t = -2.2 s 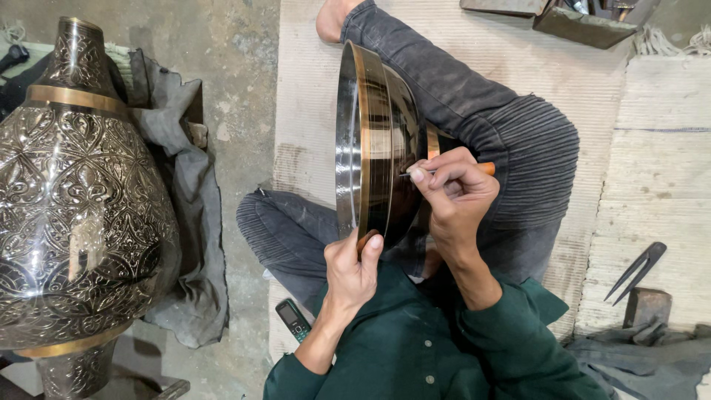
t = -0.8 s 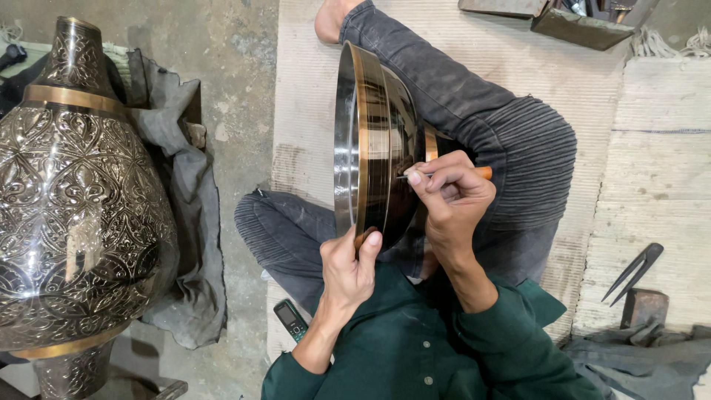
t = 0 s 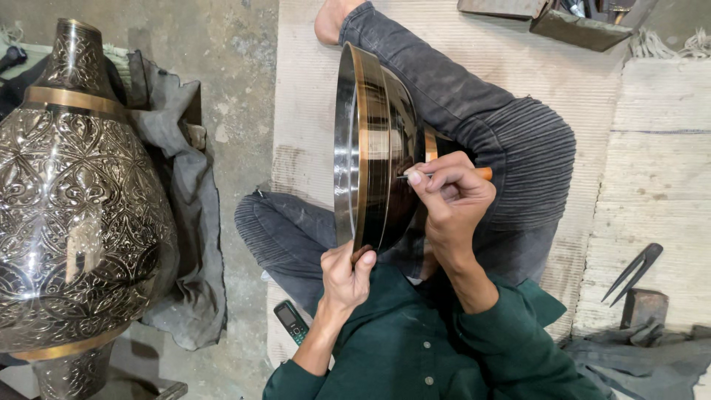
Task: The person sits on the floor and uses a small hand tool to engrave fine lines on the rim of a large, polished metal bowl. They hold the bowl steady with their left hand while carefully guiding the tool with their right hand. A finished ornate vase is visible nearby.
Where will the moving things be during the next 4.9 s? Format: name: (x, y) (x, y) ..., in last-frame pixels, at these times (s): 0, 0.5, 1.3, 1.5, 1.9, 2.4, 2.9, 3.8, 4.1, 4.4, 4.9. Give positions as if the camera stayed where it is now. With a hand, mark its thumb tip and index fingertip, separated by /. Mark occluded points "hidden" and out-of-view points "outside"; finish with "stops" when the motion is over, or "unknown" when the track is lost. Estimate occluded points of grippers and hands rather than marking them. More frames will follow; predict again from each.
orange-handled engraving tool: (447, 174) (445, 175) (445, 178) (446, 175) (445, 179) (445, 181) (444, 187) (443, 191) (444, 187) (446, 180) (446, 180)
left hand: (374, 249)/(368, 242) (375, 229)/(373, 230) (373, 243)/(369, 243) stops
right hand: (413, 172)/(428, 188) (412, 174)/(427, 188) (412, 178)/(426, 192) (413, 174)/(427, 189) (413, 179)/(426, 191) (413, 181)/(428, 197) (412, 188)/(427, 204) (411, 191)/(424, 208) (412, 189)/(427, 202) (413, 180)/(425, 182) (412, 179)/(423, 184)

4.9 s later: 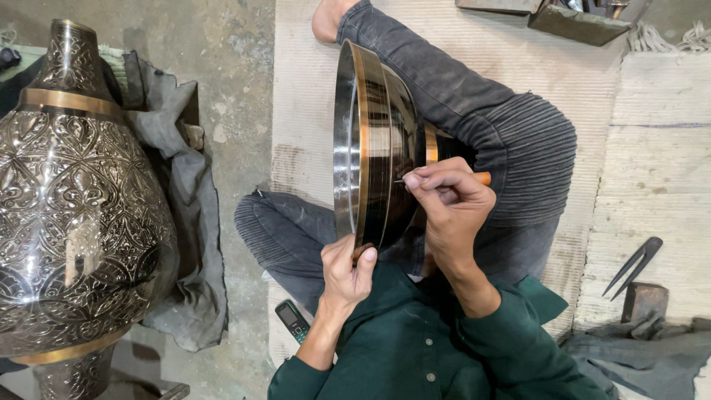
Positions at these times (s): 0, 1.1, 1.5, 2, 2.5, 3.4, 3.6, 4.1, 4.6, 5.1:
orange-handled engraving tool: (444, 179) (447, 180) (446, 179) (446, 180) (445, 181) (443, 180) (446, 171) (448, 163) (446, 170) (445, 174)
left hand: (374, 244)/(369, 250) (376, 252)/(369, 253) (376, 247)/(371, 250) (378, 229)/(371, 243) (375, 249)/(368, 249) (373, 227)/(369, 242) (375, 240)/(368, 244) (373, 250)/(367, 251) (372, 248)/(367, 251) (372, 240)/(370, 243)
right hand: (410, 179)/(421, 183) (412, 176)/(424, 187) (410, 176)/(422, 187) (409, 178)/(421, 189) (408, 180)/(421, 190) (407, 177)/(421, 189) (412, 167)/(426, 178) (413, 160)/(426, 171) (410, 168)/(424, 178) (409, 171)/(423, 183)

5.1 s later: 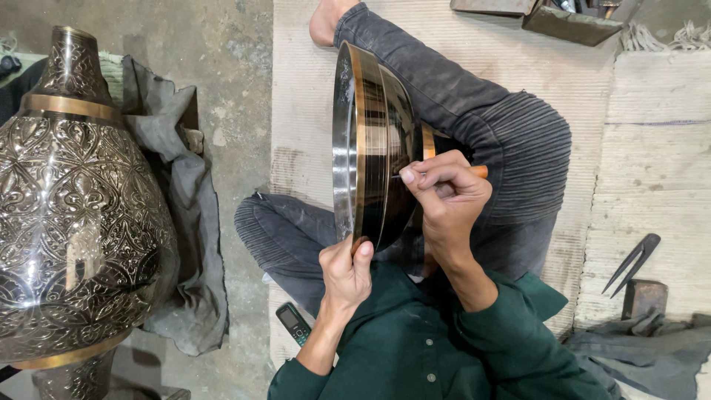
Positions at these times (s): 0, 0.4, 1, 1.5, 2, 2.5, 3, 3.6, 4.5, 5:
left hand: (369, 240)/(368, 244) (371, 221)/(372, 235) (371, 250)/(366, 251) (372, 236)/(370, 239) (371, 232)/(364, 244) (371, 244)/(366, 248) (372, 220)/(372, 228) (367, 243)/(361, 251) (368, 216)/(369, 228) (365, 241)/(363, 247)

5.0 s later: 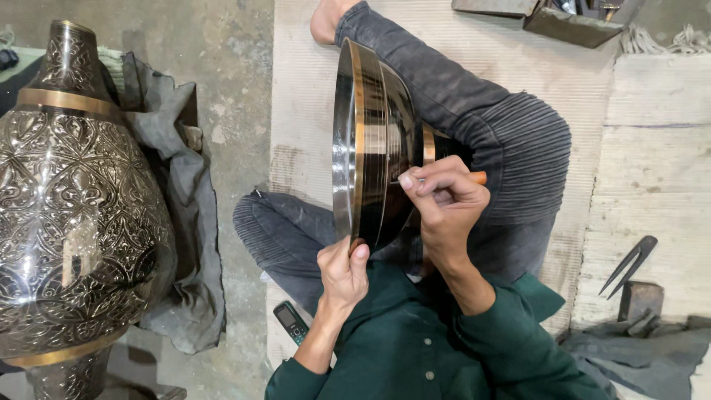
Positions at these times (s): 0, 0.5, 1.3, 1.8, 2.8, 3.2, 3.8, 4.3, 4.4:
left hand: (365, 242)/(363, 247) (367, 219)/(367, 234) (365, 245)/(363, 249) (367, 221)/(366, 240) (302, 243)/(298, 231) (276, 287)/(285, 284) (364, 271)/(350, 259) (368, 255)/(358, 256) (368, 254)/(358, 256)

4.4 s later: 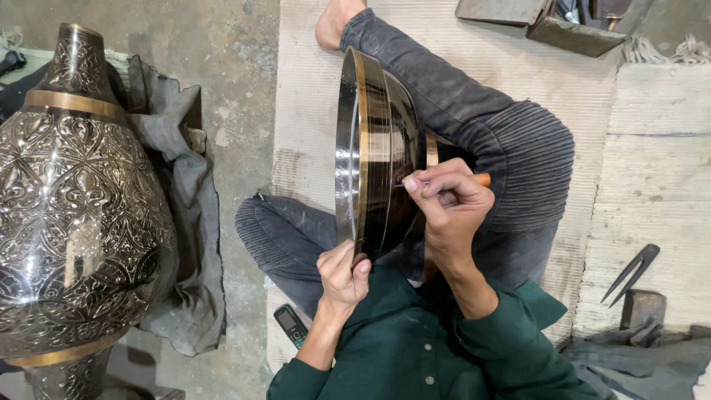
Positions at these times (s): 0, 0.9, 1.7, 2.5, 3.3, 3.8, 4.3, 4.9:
left hand: (372, 255)/(361, 258) (372, 266)/(358, 262) (369, 259)/(361, 262) (371, 234)/(367, 249) (370, 248)/(365, 257) (373, 234)/(368, 246) (372, 252)/(365, 259) (372, 231)/(371, 239)

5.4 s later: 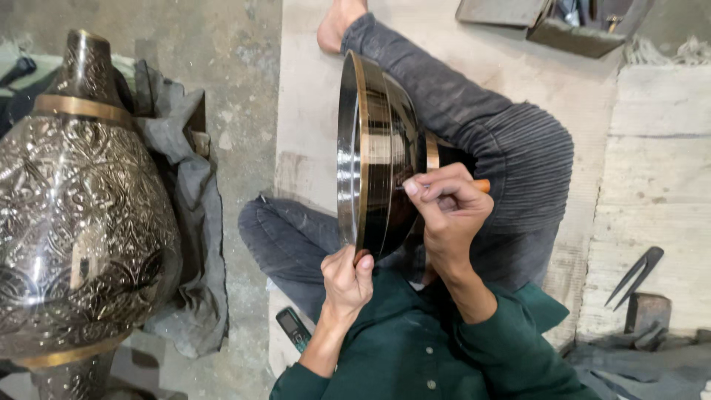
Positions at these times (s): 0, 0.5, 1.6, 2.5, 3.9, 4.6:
left hand: (370, 252)/(364, 258) (371, 237)/(369, 244) (368, 244)/(364, 251) (371, 247)/(366, 253) (367, 243)/(364, 254) (369, 227)/(367, 239)

